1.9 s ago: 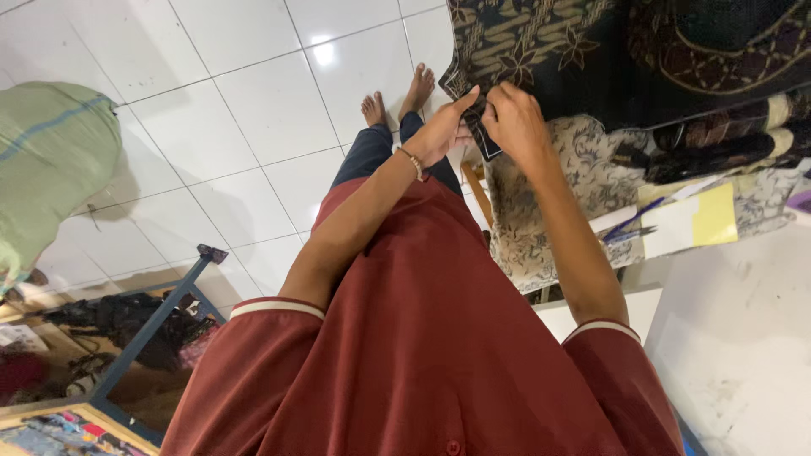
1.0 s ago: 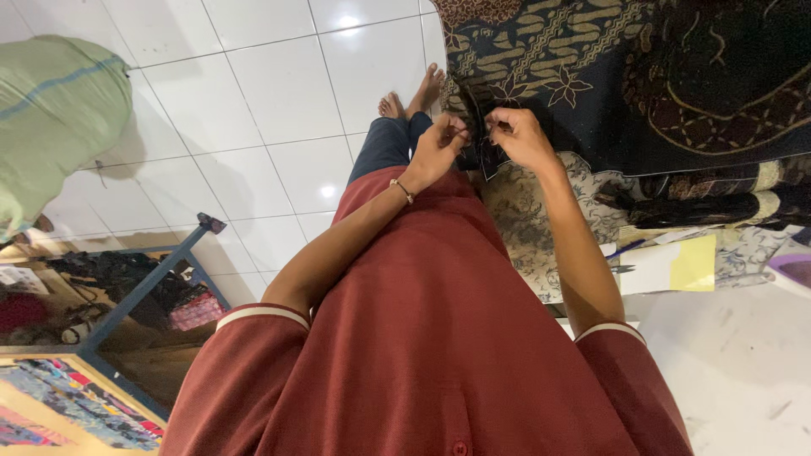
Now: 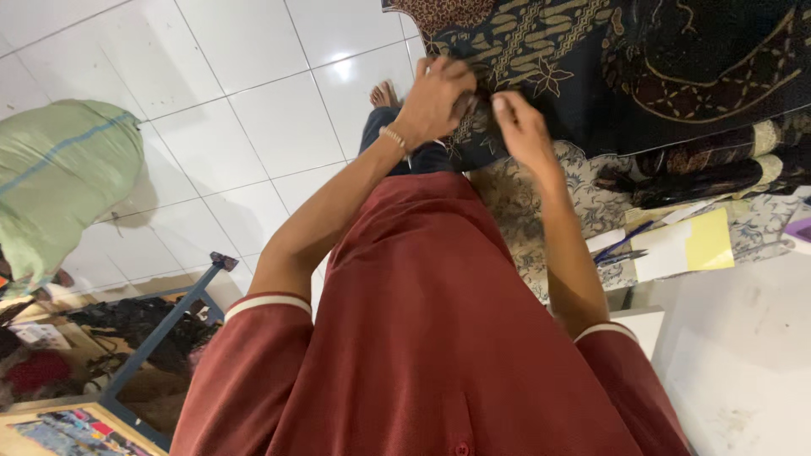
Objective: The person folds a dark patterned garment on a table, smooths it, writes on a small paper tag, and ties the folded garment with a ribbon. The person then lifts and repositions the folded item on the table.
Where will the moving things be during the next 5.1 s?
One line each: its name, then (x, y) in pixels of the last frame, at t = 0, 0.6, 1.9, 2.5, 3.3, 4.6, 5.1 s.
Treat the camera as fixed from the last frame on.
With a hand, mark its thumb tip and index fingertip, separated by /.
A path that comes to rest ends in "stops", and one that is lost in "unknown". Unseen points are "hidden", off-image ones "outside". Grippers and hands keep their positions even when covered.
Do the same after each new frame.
left hand: (466, 100)/(468, 91) (461, 82)/(468, 59) (456, 103)/(470, 88) (443, 82)/(427, 67) (447, 118)/(451, 116) (452, 122)/(443, 115) (460, 123)/(465, 119)
right hand: (498, 105)/(493, 101) (528, 87)/(540, 78) (497, 150)/(481, 125) (545, 54)/(560, 55) (470, 155)/(468, 140) (534, 91)/(529, 91) (520, 79)/(542, 69)

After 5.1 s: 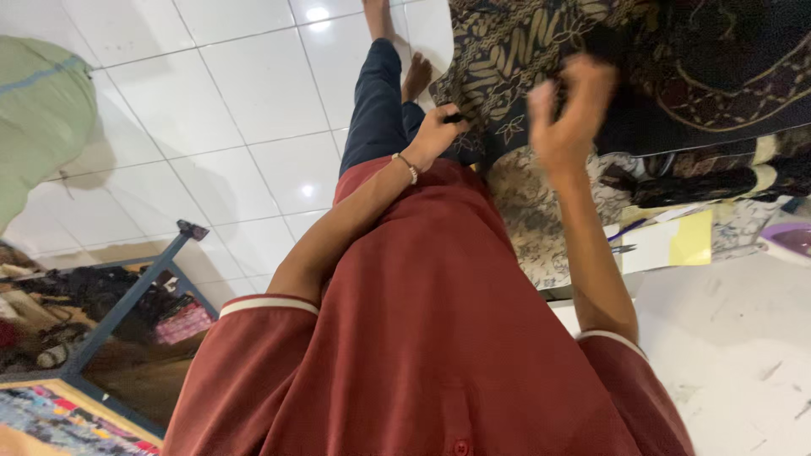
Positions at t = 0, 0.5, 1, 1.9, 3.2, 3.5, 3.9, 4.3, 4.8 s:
left hand: (468, 124)/(472, 120) (474, 127)/(475, 120) (490, 124)/(483, 122) (480, 124)/(475, 119) (462, 128)/(457, 101) (458, 135)/(454, 97) (463, 143)/(459, 84) (454, 127)/(433, 78) (459, 125)/(462, 107)
right hand: (540, 85)/(562, 76) (499, 130)/(514, 143) (552, 70)/(574, 83) (486, 152)/(491, 149) (514, 113)/(522, 95) (475, 151)/(483, 142) (486, 150)/(490, 145) (547, 75)/(556, 81) (536, 80)/(558, 59)

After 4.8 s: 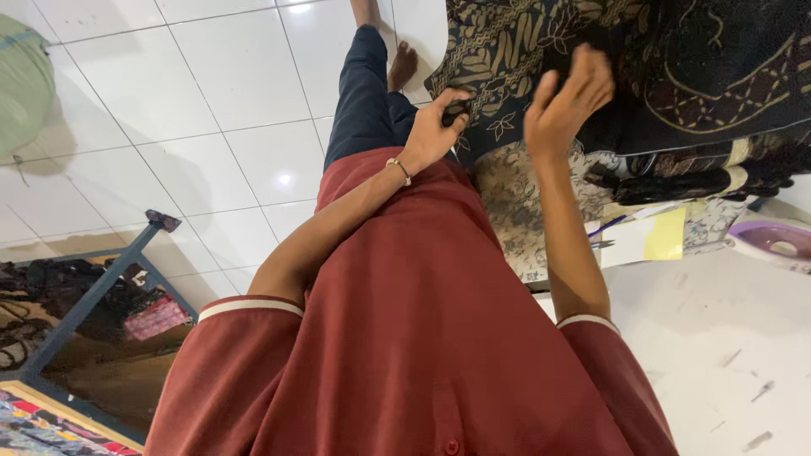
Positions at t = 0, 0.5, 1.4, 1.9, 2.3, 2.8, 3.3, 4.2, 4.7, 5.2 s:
dark patterned batik garment: (618, 73) (607, 74) (610, 72) (609, 75) (599, 74) (609, 67) (617, 60) (590, 74) (602, 70) (598, 74)
left hand: (462, 117)/(465, 98) (461, 113)/(451, 60) (460, 127)/(443, 58) (461, 132)/(448, 59) (463, 115)/(441, 69) (461, 107)/(443, 123) (463, 104)/(437, 124) (465, 101)/(453, 115) (448, 111)/(460, 99) (455, 125)/(457, 59)
right hand: (545, 77)/(569, 57) (468, 147)/(477, 132) (474, 134)/(483, 123) (488, 128)/(487, 124) (493, 123)/(493, 121) (538, 74)/(539, 75) (536, 65)/(552, 60) (471, 139)/(478, 129) (551, 23)/(567, 17) (467, 140)/(475, 121)

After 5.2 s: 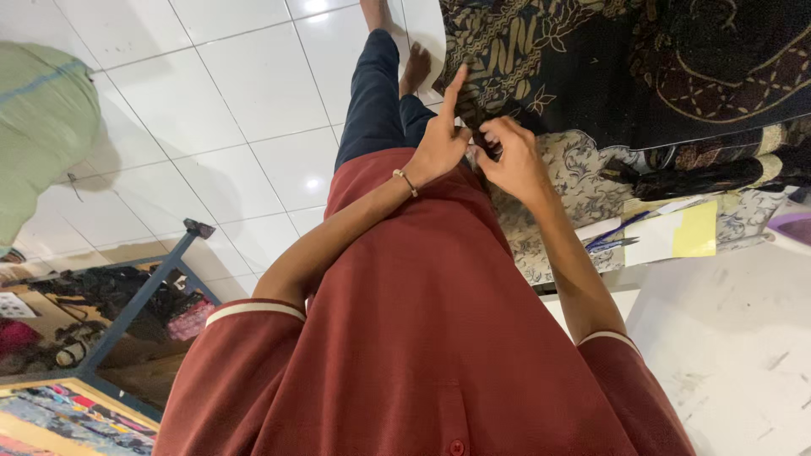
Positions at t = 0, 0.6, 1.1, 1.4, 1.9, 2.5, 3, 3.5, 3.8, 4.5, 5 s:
dark patterned batik garment: (606, 70) (610, 73) (611, 74) (609, 76) (612, 77) (611, 78) (628, 72) (614, 63) stops
left hand: (462, 133)/(458, 68) (470, 131)/(459, 100) (464, 115)/(466, 112) (464, 106)/(453, 110) (466, 107)/(457, 112) (467, 129)/(442, 106) (474, 131)/(476, 126) (491, 103)/(481, 103) (494, 84)/(480, 87) (485, 89)/(486, 79) (500, 83)/(490, 82)
right hand: (474, 147)/(480, 128) (483, 140)/(479, 138) (467, 145)/(477, 144) (468, 142)/(483, 149) (476, 141)/(480, 148) (500, 123)/(517, 135) (538, 64)/(559, 86) (541, 23)/(554, 35) (565, 53)/(596, 40) (539, 25)/(556, 41) (556, 84)/(569, 80)

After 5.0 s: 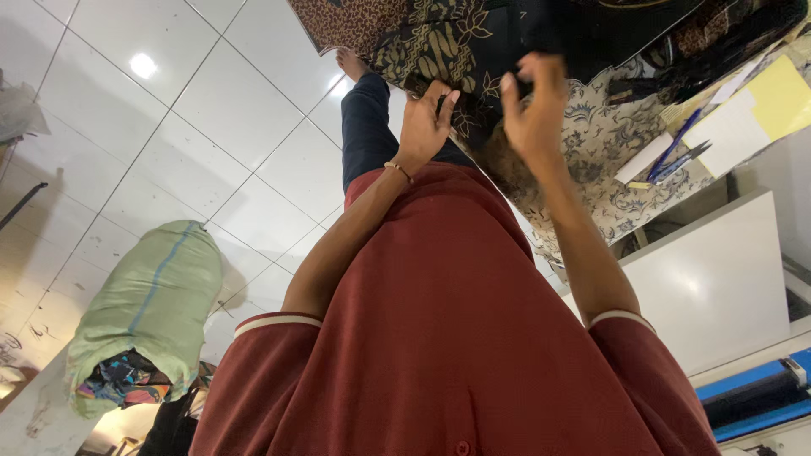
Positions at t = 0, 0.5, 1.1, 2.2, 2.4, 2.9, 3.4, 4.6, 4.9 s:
dark patterned batik garment: (551, 35) (543, 38) (537, 40) (540, 48) (540, 46) (537, 48) (538, 47) (554, 25) (556, 20)
left hand: (457, 94)/(450, 97) (453, 98)/(447, 102) (467, 127)/(444, 101) (450, 114)/(445, 98) (452, 116)/(444, 97) (455, 121)/(444, 98) (454, 124)/(438, 91) (446, 136)/(449, 121) (446, 136)/(448, 121)
right hand: (507, 73)/(518, 65) (467, 131)/(470, 126) (482, 108)/(483, 111) (464, 141)/(469, 126) (465, 135)/(468, 123) (468, 131)/(473, 129) (477, 125)/(473, 127) (464, 62)/(473, 53) (471, 51)/(493, 48)

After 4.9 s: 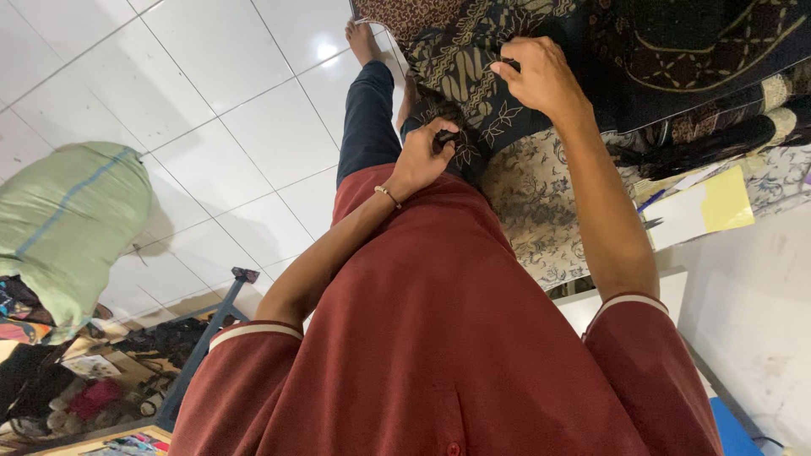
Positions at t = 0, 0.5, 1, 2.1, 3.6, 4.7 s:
left hand: (449, 144)/(453, 130) (449, 142)/(455, 127) (449, 145)/(454, 129) (451, 129)/(453, 115) (457, 123)/(460, 115) (470, 126)/(453, 113)
right hand: (493, 66)/(514, 70) (496, 62)/(517, 65) (497, 60)/(508, 54) (486, 63)/(490, 60) unknown

